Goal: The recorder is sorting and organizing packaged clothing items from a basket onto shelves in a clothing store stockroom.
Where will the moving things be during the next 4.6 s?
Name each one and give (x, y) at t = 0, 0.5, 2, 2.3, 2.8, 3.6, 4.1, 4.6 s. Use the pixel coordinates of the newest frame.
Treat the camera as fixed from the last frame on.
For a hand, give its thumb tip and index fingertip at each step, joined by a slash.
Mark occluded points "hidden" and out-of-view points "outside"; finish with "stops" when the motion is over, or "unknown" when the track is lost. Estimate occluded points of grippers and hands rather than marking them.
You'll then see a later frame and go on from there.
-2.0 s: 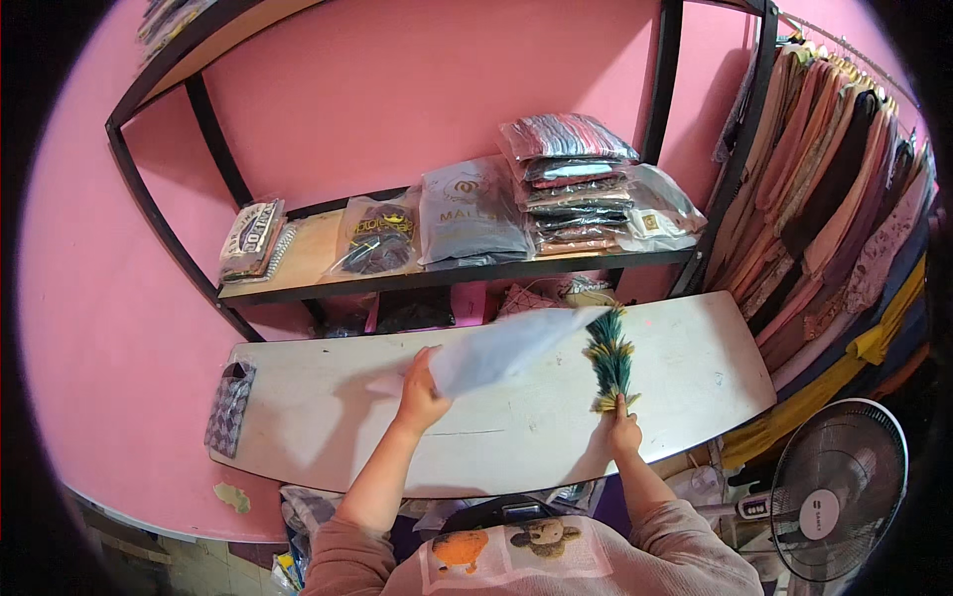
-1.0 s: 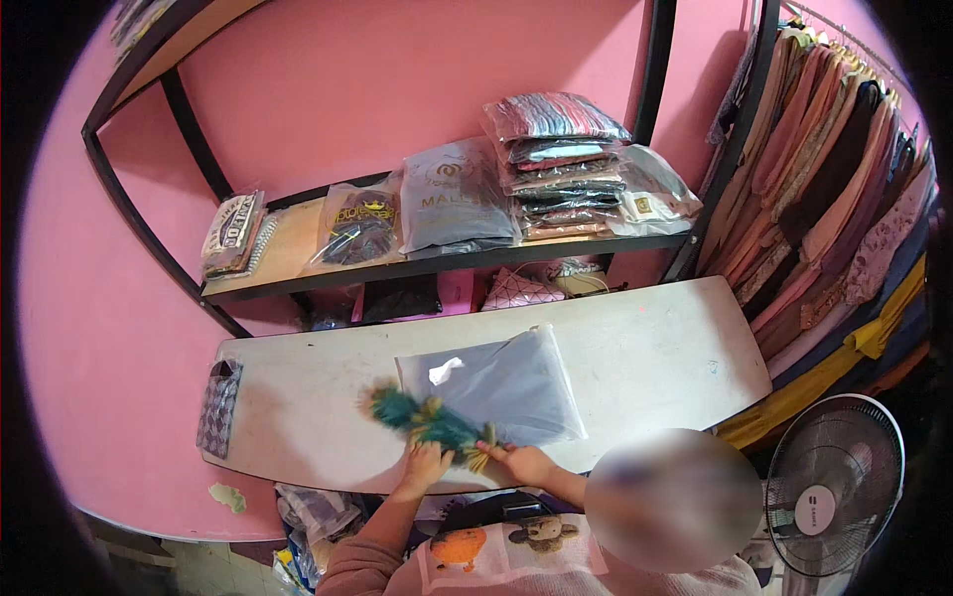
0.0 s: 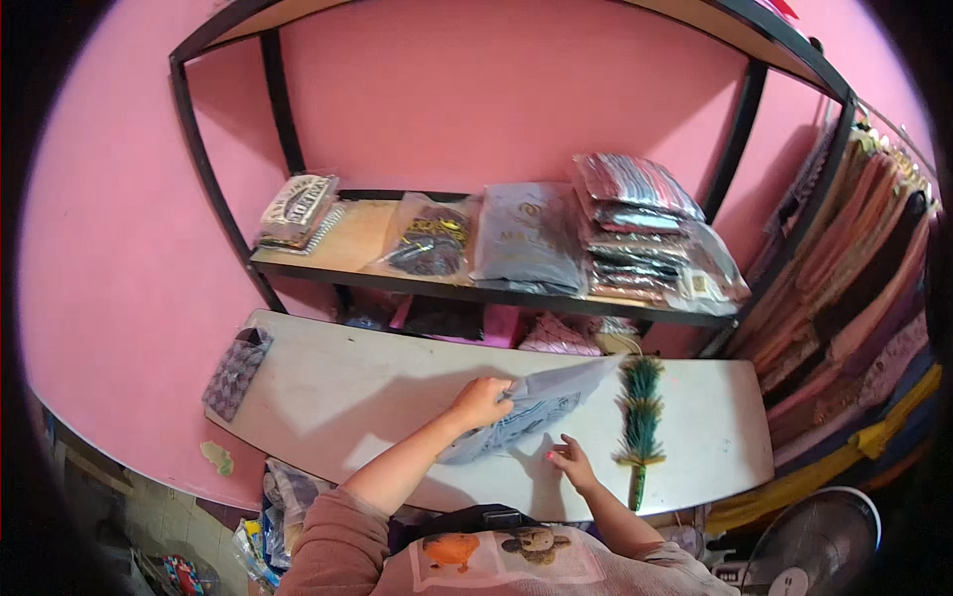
frosted MLB clothing bag: (529, 407) (399, 364) (424, 233) stops
left hand: (500, 405)/(508, 391) (362, 371)/(359, 338) (413, 299)/(398, 272) (379, 454)/(365, 428) (381, 510)/(358, 489) (348, 590)/(335, 586) (354, 584)/(342, 578) (330, 587)/(301, 573)
right hand: (549, 456)/(554, 440) (435, 391)/(437, 373) (444, 317)/(455, 289) (483, 473)/(488, 446) (443, 507)/(424, 484) (371, 535)/(358, 527) (367, 528)/(374, 527) (319, 545)/(317, 542)

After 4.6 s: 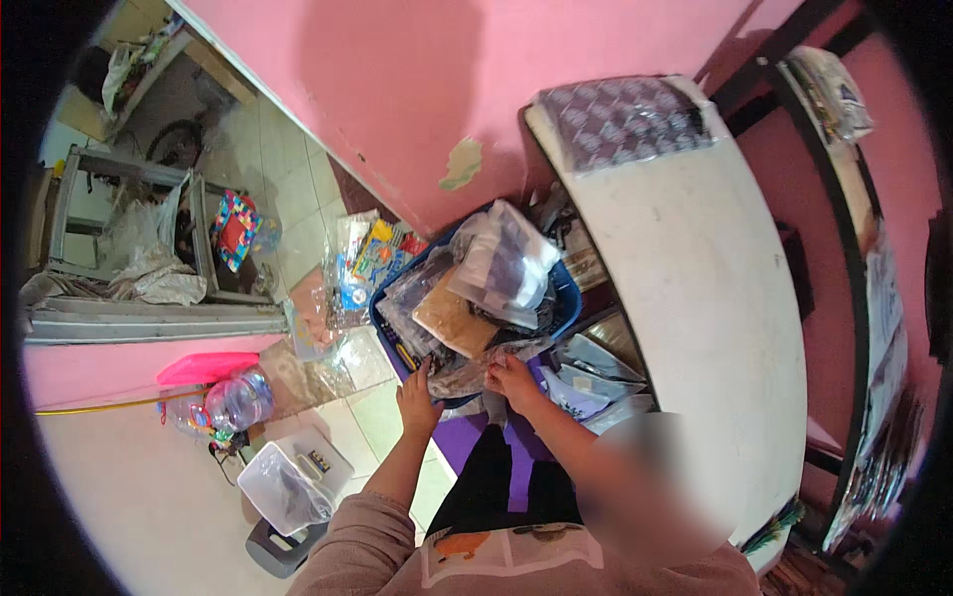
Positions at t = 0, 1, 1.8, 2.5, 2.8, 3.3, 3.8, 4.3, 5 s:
green feather duster: (771, 533) (771, 533) (722, 472) (734, 484) (775, 510) (781, 521) (781, 521) (773, 486) (739, 443)
bagged pink floral garment: (479, 370) (744, 454) (719, 420) (727, 432) (718, 422) (723, 448) (799, 467) (745, 420) (742, 409)
left hand: (441, 407)/(423, 369) (686, 462)/(703, 448) (648, 420)/(644, 410) (655, 441)/(658, 427) (687, 391)/(682, 365) (707, 403)/(702, 399) (744, 435)/(765, 430) (676, 437)/(694, 401) (665, 435)/(679, 406)
right hand: (489, 367)/(489, 362) (720, 515)/(729, 515) (691, 494)/(701, 472) (689, 495)/(702, 474) (728, 511)/(745, 504) (737, 458)/(734, 456) (780, 494)/(790, 488) (729, 504)/(748, 498) (709, 483)/(723, 463)

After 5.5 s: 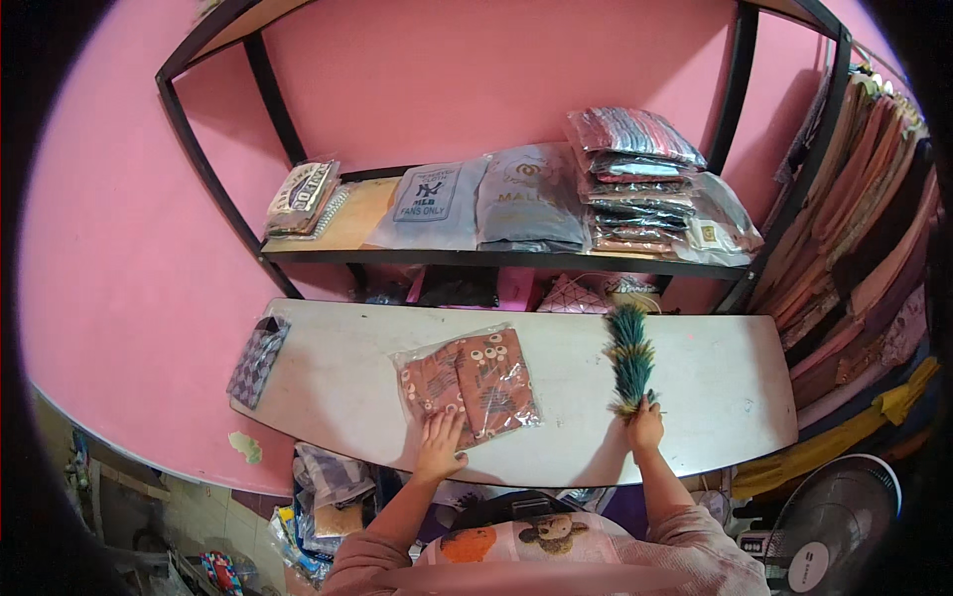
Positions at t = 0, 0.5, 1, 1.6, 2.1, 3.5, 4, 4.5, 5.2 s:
bagged pink floral garment: (468, 386) (504, 364) (505, 391) (511, 352) (640, 117) (642, 133) stops
left hand: (459, 449)/(455, 415) (485, 375)/(483, 365) (453, 403)/(456, 410) (477, 357)/(463, 329) (594, 111)/(568, 95) (431, 550)/(424, 554) (434, 567)/(431, 570) (386, 552)/(376, 552) (368, 528)/(368, 529)
right hand: (630, 417)/(645, 394) (578, 420)/(578, 407) (555, 394)/(555, 395) (550, 360)/(553, 326) (679, 111)/(698, 94) (454, 457)/(441, 445) (388, 507)/(377, 501) (378, 509)/(366, 505) (356, 498)/(360, 497)

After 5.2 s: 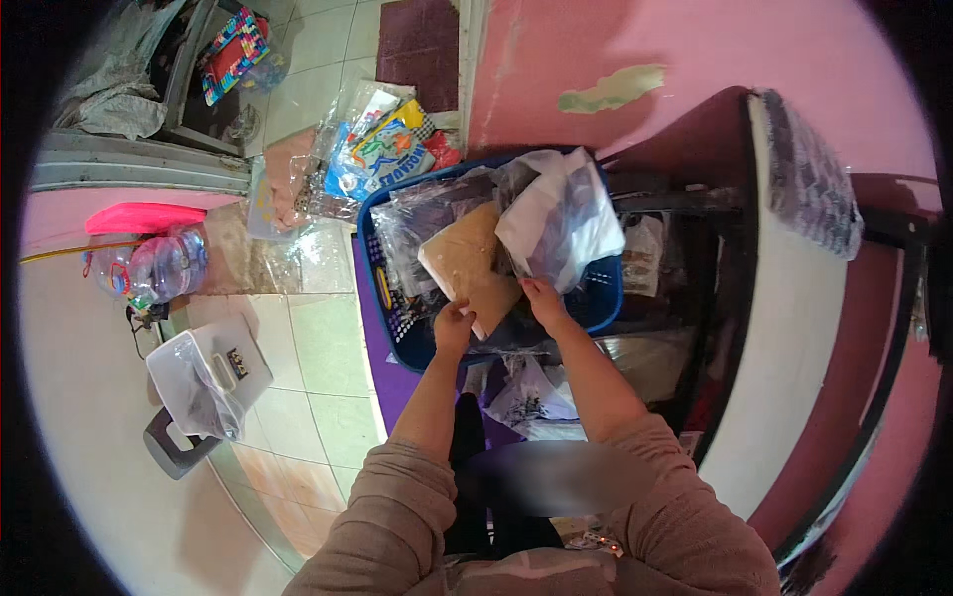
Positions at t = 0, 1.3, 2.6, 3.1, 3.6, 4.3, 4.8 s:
bagged white and blue striped garment: (561, 221) hidden (695, 567) (692, 572) outside outside outside
bagged pale yellow garment: (471, 268) outside (725, 524) stops
bagged black garment with white piping: hidden hidden (675, 552) (675, 558) (666, 560) (701, 579) outside
bagged black and cream garment: hidden (805, 581) (714, 470) (782, 544) (709, 483) (672, 494) (566, 320)

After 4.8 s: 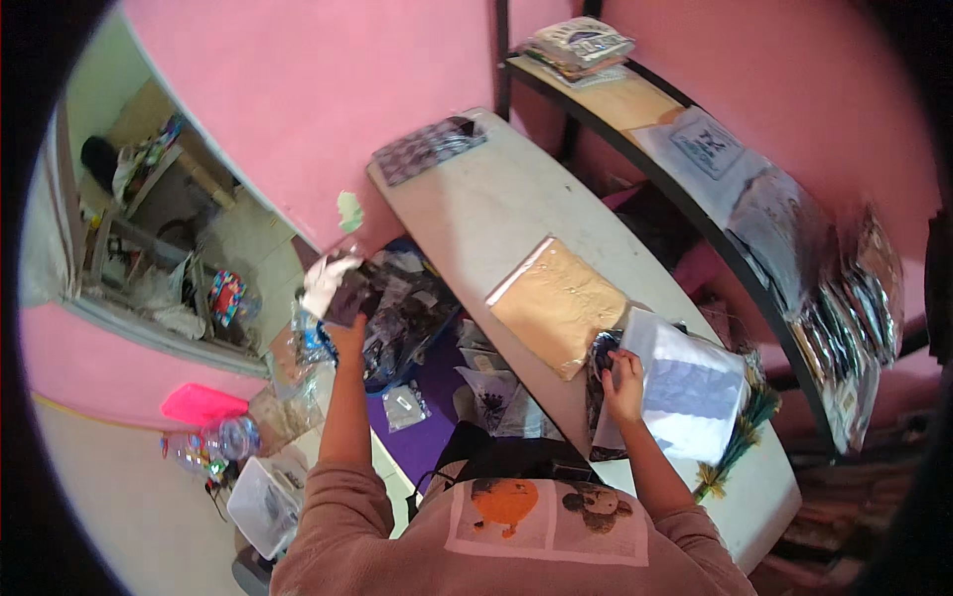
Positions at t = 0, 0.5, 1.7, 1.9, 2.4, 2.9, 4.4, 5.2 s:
green feather duster: (743, 435) (743, 435) (717, 400) (744, 457) (747, 468) (747, 468) (725, 438) (739, 458)
bagged white and blue striped garment: (682, 387) (673, 392) (652, 377) (664, 386) (660, 388) (776, 366) (665, 377) (659, 290)
bagged black garment with white piping: (605, 365) (634, 366) (792, 509) stops
bagged black and cream garment: (337, 289) (359, 312) stops
left hand: (328, 323)/(298, 323) (582, 370)/(579, 360) (570, 365)/(570, 358) (578, 351)/(578, 347) (592, 329)/(595, 325) (647, 292)/(656, 291) (575, 358)/(572, 354) (558, 294)/(556, 279)
right hand: (588, 368)/(591, 349) (696, 427)/(720, 421) (667, 454)/(681, 440) (697, 483)/(710, 481) (675, 412)/(688, 405) (743, 419)/(752, 412) (686, 477)/(711, 468) (665, 368)/(691, 349)

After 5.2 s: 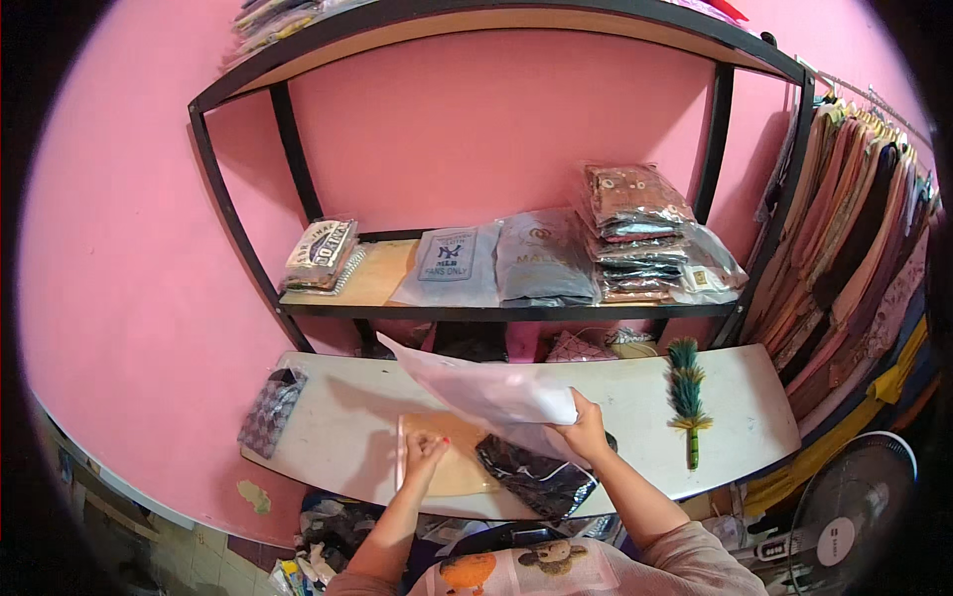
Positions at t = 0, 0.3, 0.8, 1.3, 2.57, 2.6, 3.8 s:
green feather duster: (686, 395) (686, 395) (686, 395) (686, 395) (686, 395) (686, 395) (588, 414)
bagged white and blue striped garment: (484, 387) (459, 440) (440, 367) (461, 247) stops
bagged black garment with white piping: (539, 471) (539, 471) (539, 471) (539, 471) (547, 408) (551, 407) (555, 423)
left hand: (443, 439)/(436, 431) (424, 474)/(418, 458) (403, 399)/(392, 379) (427, 292)/(416, 270) (485, 414)/(480, 409) (487, 413)/(480, 407) (516, 481)/(504, 471)
right hand: (546, 419)/(551, 392) (490, 446)/(494, 434) (486, 412)/(492, 373) (490, 266)/(500, 241) (592, 419)/(597, 418) (598, 419)/(605, 416) (611, 469)/(613, 442)

